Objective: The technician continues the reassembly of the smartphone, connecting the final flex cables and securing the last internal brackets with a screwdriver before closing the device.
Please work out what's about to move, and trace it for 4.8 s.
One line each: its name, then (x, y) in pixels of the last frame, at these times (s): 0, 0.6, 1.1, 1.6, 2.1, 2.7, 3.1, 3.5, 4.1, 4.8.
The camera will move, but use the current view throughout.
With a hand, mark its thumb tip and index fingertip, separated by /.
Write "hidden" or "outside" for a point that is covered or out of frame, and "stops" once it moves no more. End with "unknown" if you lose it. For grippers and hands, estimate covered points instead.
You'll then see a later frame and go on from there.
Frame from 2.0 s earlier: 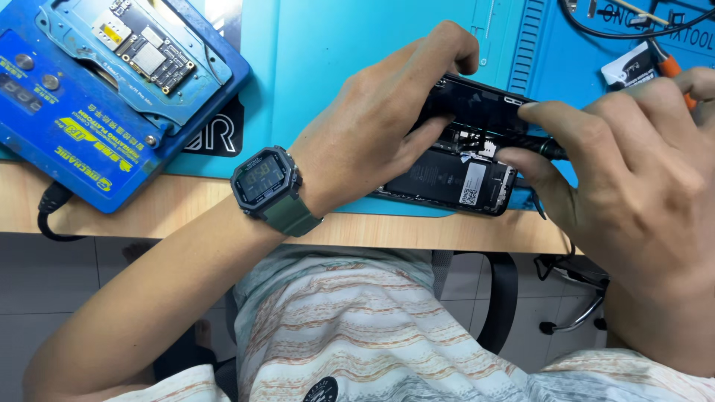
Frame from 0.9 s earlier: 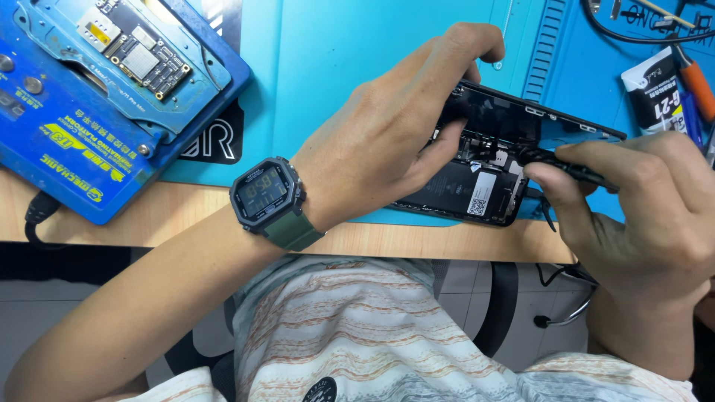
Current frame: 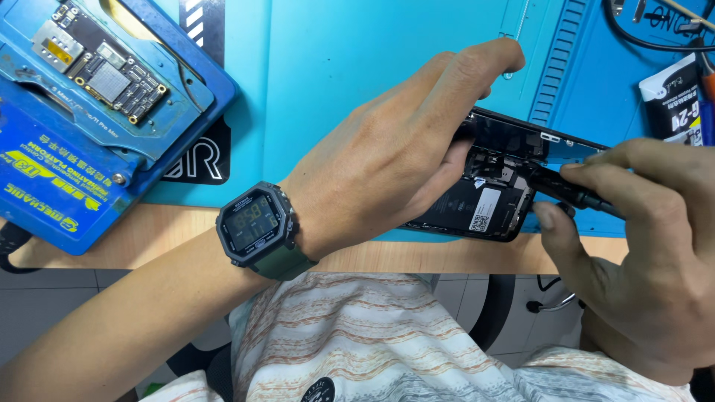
opened black smartphone: (486, 171) (485, 171) (485, 171) (486, 173) (512, 176) (529, 207) (542, 219) (545, 213) (541, 207) (520, 187)
dark precision screwdriver: (561, 188) (566, 188) (562, 184) (546, 184) (712, 167) (624, 146) stops
left hand: (450, 146)/(515, 71) (450, 141)/(522, 59) (455, 143)/(523, 63) (455, 146)/(523, 66) (500, 138)/(524, 103) (513, 159)/(540, 142) (506, 159)/(554, 153) (513, 178)/(546, 160) (489, 163)/(536, 152) (456, 147)/(511, 151)
right hand: (548, 209)/(588, 167) (534, 218)/(587, 158) (534, 216)/(579, 151) (541, 201)/(552, 174) outside (631, 155)/(681, 120) outside outside outside (681, 198)/outside

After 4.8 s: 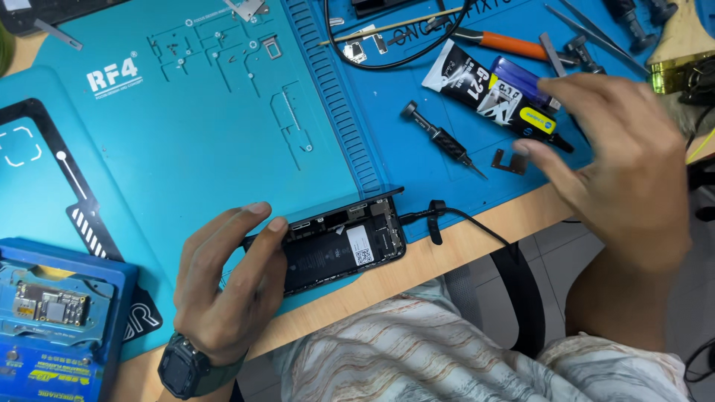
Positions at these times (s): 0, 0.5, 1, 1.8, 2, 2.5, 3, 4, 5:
opened black smartphone: (324, 239) (293, 262) (292, 255) (288, 243) (289, 241) (301, 235) (286, 232) (281, 244) (288, 244)
small metal bracket plate: (509, 163) (511, 166) (368, 238) (371, 224) (369, 223) (378, 230) (347, 237) (295, 225) (288, 224)
left hand: (258, 240)/(281, 230) (251, 237)/(266, 232) (264, 242)/(265, 235) (264, 250)/(275, 205) (260, 256)/(276, 208) (263, 261)/(285, 239) (277, 253)/(273, 264) (271, 244)/(274, 216) (281, 243)/(273, 214)
right hand: (517, 149)/(548, 91) (515, 171)/(533, 168) (374, 260)/(382, 238) (394, 225)/(399, 220) (394, 227)/(398, 222) (404, 224)/(421, 230) (382, 254)/(379, 228) (323, 231)/(313, 230) (323, 232)/(312, 225)

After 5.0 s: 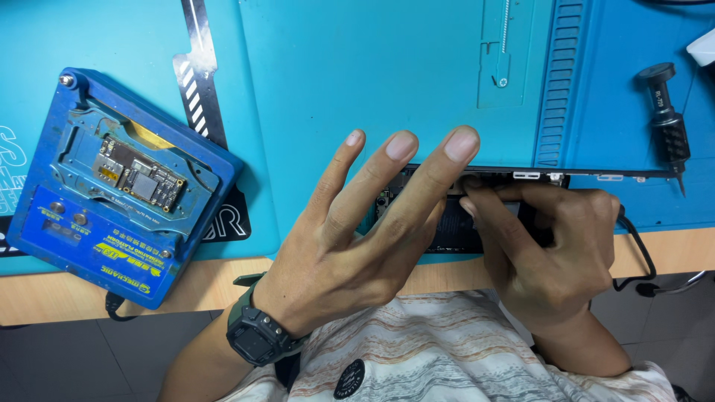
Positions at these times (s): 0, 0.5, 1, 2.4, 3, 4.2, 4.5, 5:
opened black smartphone: (460, 210) (463, 208) (463, 204) (468, 207) (490, 213) (480, 219) stops
dark precision screwdriver: (669, 128) (669, 128) (669, 128) (669, 128) (682, 124) outside (618, 265) (595, 256)
left hand: (440, 203)/(460, 167) (443, 201)/(456, 171) (446, 205)/(459, 173) (444, 210)/(447, 197) (454, 218)/(465, 216) (460, 250)/(451, 244) (467, 259)/(444, 228) (465, 235)/(440, 228)
right hand: (485, 204)/(470, 190) (483, 206)/(481, 195) (469, 222)/(477, 199) (480, 223)/(482, 201) (640, 153)/(686, 105) outside (617, 258)/outside (597, 244)/(697, 212)

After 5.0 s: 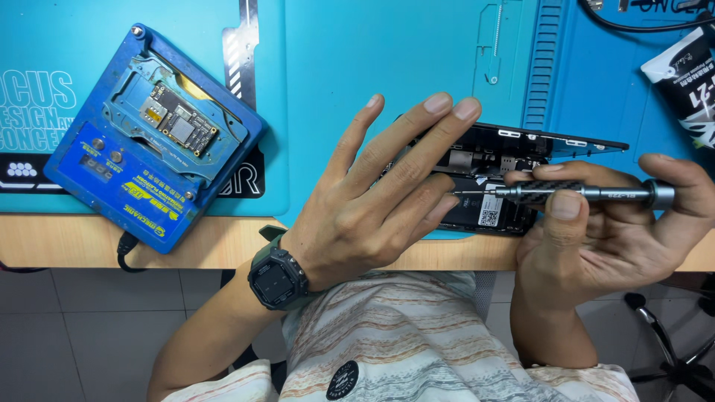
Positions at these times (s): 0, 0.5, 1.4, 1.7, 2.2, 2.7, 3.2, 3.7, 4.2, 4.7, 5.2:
dark precision screwdriver: (564, 193) (552, 191) (598, 195) (582, 165) (552, 151) (536, 162) (496, 176) (507, 175) (512, 178) (501, 174) (510, 172)
left hand: (459, 188)/(437, 189) (447, 183)/(436, 196) (454, 180)/(450, 184) (462, 175)/(477, 156) (458, 178)/(472, 161) (462, 175)/(475, 153) (462, 179)/(452, 164) (451, 175)/(444, 173) (459, 174)/(447, 171) (455, 176)/(450, 167) (453, 176)/(441, 180)
right hand: (567, 193)/(644, 166) (559, 190)/(635, 168) (621, 200)/(608, 203) (564, 186)/(657, 172) (541, 184)/(614, 166) (536, 199)/(579, 165) (497, 188)/(513, 157) (461, 174)/(503, 112) (462, 180)/(504, 124) (464, 173)/(508, 139) (493, 172)/(521, 143)

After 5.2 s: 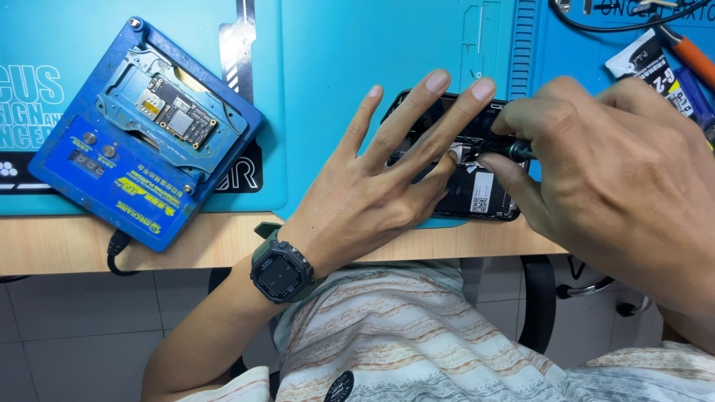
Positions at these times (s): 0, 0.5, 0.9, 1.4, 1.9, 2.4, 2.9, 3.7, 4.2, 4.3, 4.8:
opened black smartphone: (463, 156) (474, 162) (481, 161) (469, 155) stops
dark precision screwdriver: (512, 147) (668, 6) (604, 3) (565, 173) (567, 169) (563, 166) (561, 165) (561, 162) (531, 157) stops
left hand: (451, 161)/(440, 166) (456, 165)/(478, 152) (460, 170)/(474, 157) (465, 167)/(445, 176) (462, 165)/(447, 175) (459, 163)/(446, 173) (460, 164)/(447, 173) (458, 162)/(449, 167) (451, 151)/(466, 138) (450, 150)/(469, 136) (449, 154)/(463, 148)
right hand: (488, 156)/(516, 125) (631, 24)/outside (568, 10)/outside (555, 189)/(603, 163) (540, 178)/(585, 167) (535, 174)/(574, 175) (532, 172)/(570, 180) (541, 175)/(578, 175) (503, 169)/(544, 152) (501, 167)/(540, 151) (501, 165)/(537, 152)

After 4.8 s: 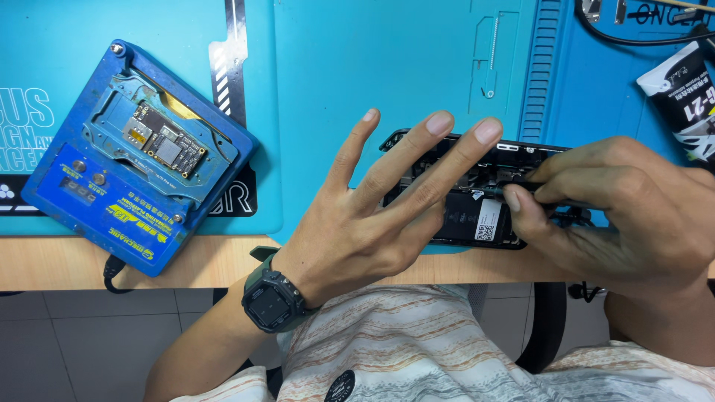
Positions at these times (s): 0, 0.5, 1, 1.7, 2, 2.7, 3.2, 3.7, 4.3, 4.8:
opened black smartphone: (470, 191) (468, 189) (469, 190) (469, 188) (463, 188) (469, 191) (455, 201) (415, 227) (421, 225) (480, 208)
dark precision screwdriver: (536, 192) (533, 189) (534, 189) (528, 197) (499, 192) (498, 194) hidden hidden hidden outside
left hand: (448, 192)/(466, 180) (441, 189)/(471, 154) (445, 182)/(467, 156) (442, 187)/(466, 154) (443, 185)/(464, 153) (464, 198)/(486, 162) (446, 184)/(450, 223) (452, 186)/(438, 303) (457, 235)/(450, 205) (463, 205)/(483, 195)
right hand: (507, 199)/(547, 189) (511, 205)/(544, 196) (506, 204)/(545, 191) (503, 221)/(531, 209) (475, 193)/(504, 203) (477, 188)/(505, 195) (468, 237)/(460, 206) (464, 212)/(461, 191) (451, 202)/(459, 181) (674, 34)/outside

